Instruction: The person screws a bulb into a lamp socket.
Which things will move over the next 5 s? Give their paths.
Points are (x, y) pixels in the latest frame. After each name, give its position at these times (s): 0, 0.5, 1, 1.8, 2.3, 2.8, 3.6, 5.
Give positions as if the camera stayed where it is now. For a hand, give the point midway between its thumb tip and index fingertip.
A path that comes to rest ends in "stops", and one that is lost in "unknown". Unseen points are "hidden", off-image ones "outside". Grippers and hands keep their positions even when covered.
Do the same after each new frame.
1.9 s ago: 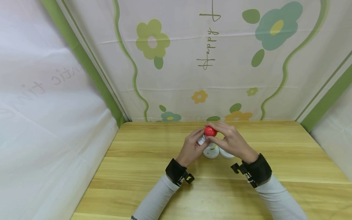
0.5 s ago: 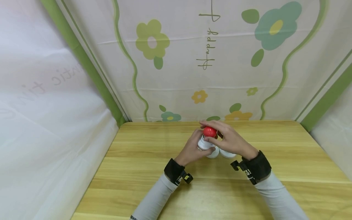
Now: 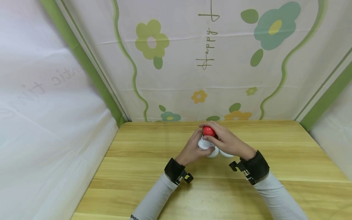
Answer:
red light bulb: (208, 131) (209, 131) (208, 132) (207, 132) (205, 133) (203, 133) (185, 130) (175, 141)
white lamp socket: (205, 143) (206, 143) (205, 143) (201, 140) (202, 141) (202, 143) (187, 139) (179, 148)
left hand: (213, 140) (214, 140) (213, 140) (209, 138) (203, 133) (204, 134) (186, 130) (177, 141)
right hand: (202, 133) (204, 132) (202, 133) (204, 134) (204, 134) (204, 135) (209, 134) (218, 137)

